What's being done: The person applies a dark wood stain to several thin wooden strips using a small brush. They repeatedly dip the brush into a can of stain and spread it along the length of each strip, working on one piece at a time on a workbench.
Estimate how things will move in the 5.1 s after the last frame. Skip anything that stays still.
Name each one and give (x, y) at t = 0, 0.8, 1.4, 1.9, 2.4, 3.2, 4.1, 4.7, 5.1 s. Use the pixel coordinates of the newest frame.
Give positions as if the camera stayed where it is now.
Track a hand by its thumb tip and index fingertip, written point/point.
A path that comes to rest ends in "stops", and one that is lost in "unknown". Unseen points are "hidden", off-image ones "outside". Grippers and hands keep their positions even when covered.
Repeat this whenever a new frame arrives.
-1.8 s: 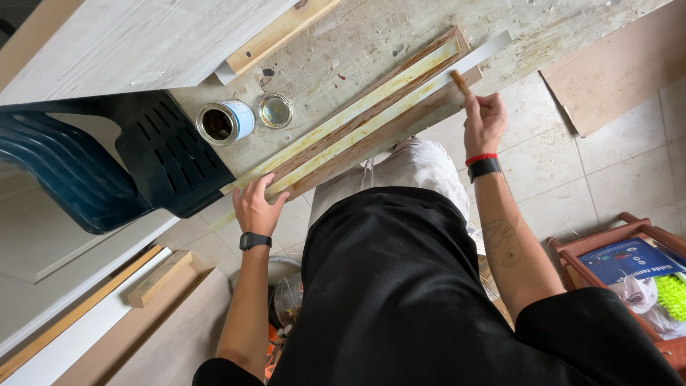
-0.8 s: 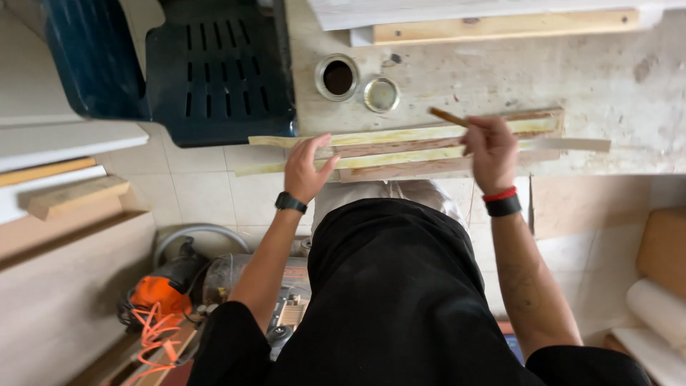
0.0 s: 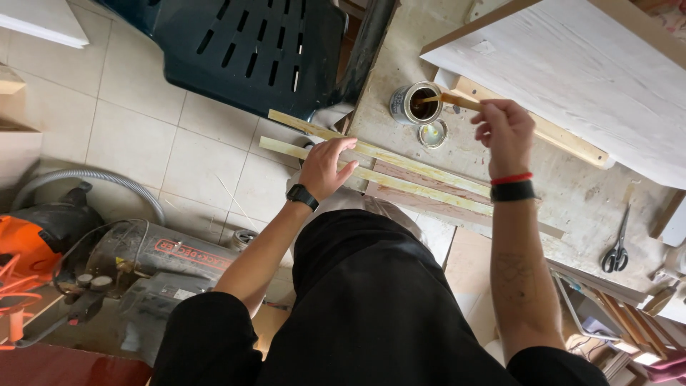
small wooden brush stick: (452, 101) (437, 111) hidden hidden (532, 233) (515, 227) (514, 229) stops
thin pale edging strip: (416, 189) (417, 188) (431, 195) (436, 194) (446, 199) (448, 201) (408, 193) (423, 195) (427, 197)
left hand: (355, 162)/(357, 141) (361, 178)/(363, 158) (375, 173)/(383, 153) (378, 187)/(390, 158) (366, 180)/(381, 166) (369, 185)/(373, 181) (328, 175)/(335, 165) (340, 190)/(360, 166) (348, 197)/(367, 171)
right hand: (489, 107)/(481, 104) (458, 121)/(452, 113) unknown

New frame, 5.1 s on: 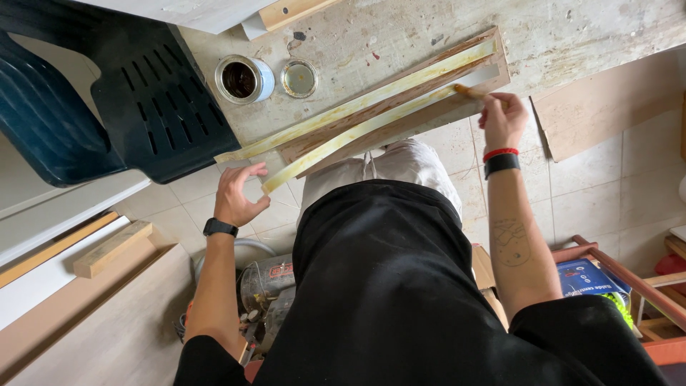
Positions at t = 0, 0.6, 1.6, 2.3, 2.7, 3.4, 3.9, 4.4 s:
small wooden brush stick: (472, 93) (478, 93) (470, 100) (433, 114) (435, 112) (472, 95) (499, 86) (490, 87)
left hand: (266, 197)/(265, 164) (239, 200)/(230, 170) (283, 173)/(278, 159) stops
right hand: (486, 97)/(486, 95) (492, 98)/(491, 97) (478, 112)/(479, 111) (447, 124)/(450, 128) (448, 124)/(451, 131) (476, 114)/(476, 121) (498, 107)/(498, 115) (498, 106)/(498, 106)

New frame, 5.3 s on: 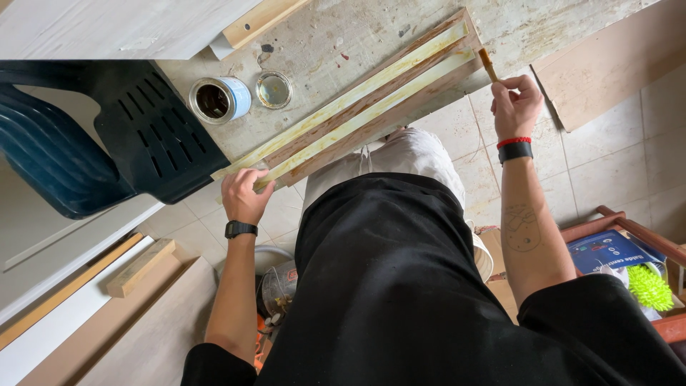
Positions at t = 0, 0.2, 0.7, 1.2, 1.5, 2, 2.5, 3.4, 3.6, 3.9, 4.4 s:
small wooden brush stick: (489, 68) (470, 74) (478, 64) (473, 62) (474, 63) (450, 82) (432, 95) (420, 107) (413, 112) (408, 104) (410, 110)
right hand: (497, 85)/(496, 85) (484, 87)/(483, 88) (485, 84)/(485, 84) (478, 80)/(481, 88) (480, 80)/(483, 88) (460, 98)/(460, 96) (442, 106)/(444, 104) (421, 122)/(423, 126) (425, 124)/(424, 124) (417, 118)/(416, 122) (419, 125)/(416, 129)

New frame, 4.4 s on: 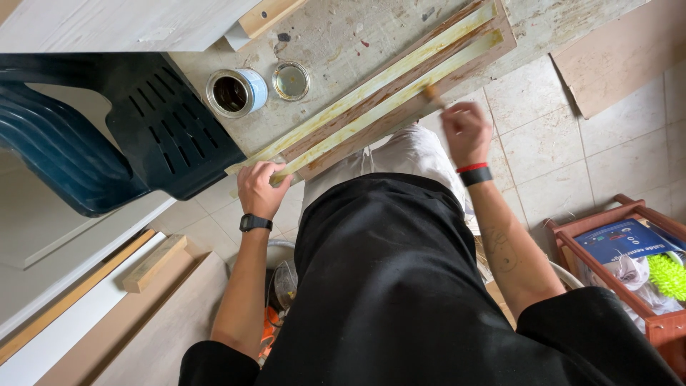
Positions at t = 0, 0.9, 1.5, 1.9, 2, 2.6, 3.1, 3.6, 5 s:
small wooden brush stick: (435, 99) (411, 109) (416, 101) (427, 92) (422, 92) (416, 100) (471, 66) (499, 49) (397, 115)
right hand: (445, 115)/(442, 119) (427, 116)/(425, 119) (420, 119)/(421, 117) (431, 110)/(432, 105) (424, 114)/(424, 111) (429, 114)/(429, 110) (475, 87)/(475, 85) (501, 69)/(502, 67) (417, 119)/(416, 119)

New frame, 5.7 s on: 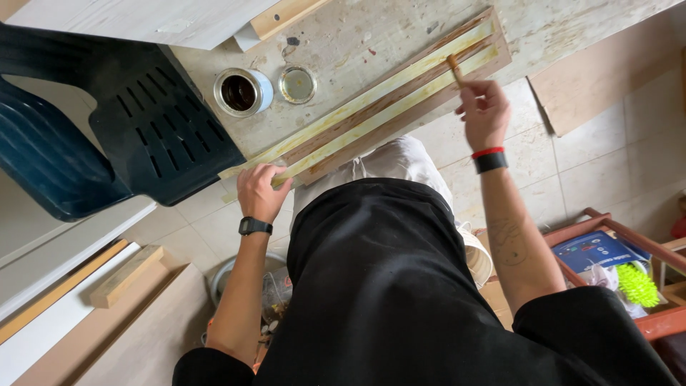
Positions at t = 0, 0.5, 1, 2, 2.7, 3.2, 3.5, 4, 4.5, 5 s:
small wooden brush stick: (457, 73) (493, 41) (466, 50) (510, 32) (495, 30) (445, 31) (261, 91) (239, 81) (233, 88) (205, 7)
left hand: (288, 182)/(282, 172) (291, 181)/(282, 170) (293, 180)/(276, 164) (283, 164)/(264, 139) (283, 163)/(269, 142) (277, 163)/(266, 144) (277, 163)/(263, 144) (273, 165)/(258, 149) stops
right hand: (465, 90)/(464, 85) (511, 37)/(507, 34) (482, 43)/(482, 44) (522, 30)/(520, 26) (511, 26)/(509, 26) (467, 19)/(462, 18) (269, 80)/(264, 72) (245, 60)/(250, 55) (250, 68)/(255, 68) (229, 24)/(227, 27)

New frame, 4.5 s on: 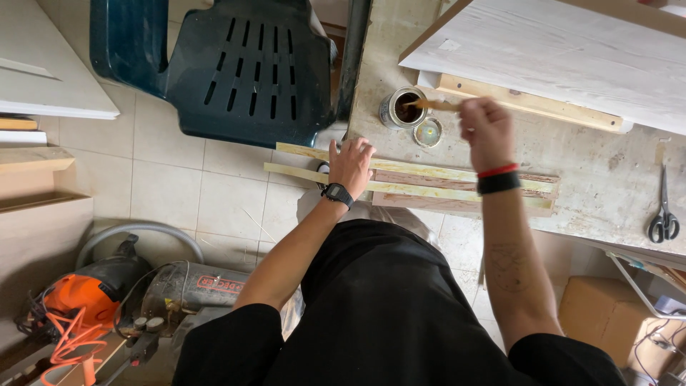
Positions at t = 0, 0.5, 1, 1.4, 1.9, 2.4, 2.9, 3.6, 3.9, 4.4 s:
small wooden brush stick: (436, 105) (574, 71) (499, 108) (581, 147) (667, 188) (571, 197) (560, 196) (562, 198) (570, 202) (564, 201)
left hand: (368, 172)/(372, 152) (369, 171)/(372, 152) (368, 171)/(372, 152) (368, 173)/(373, 153) (368, 176)/(374, 156) (378, 175)/(382, 161) stops
right hand: (469, 105)/(467, 107) (581, 89)/(569, 88) (518, 119)/(519, 121) (532, 122)/(527, 125) outside (588, 199)/(585, 198) (581, 199)/(580, 196) (581, 202)/(580, 201) stops

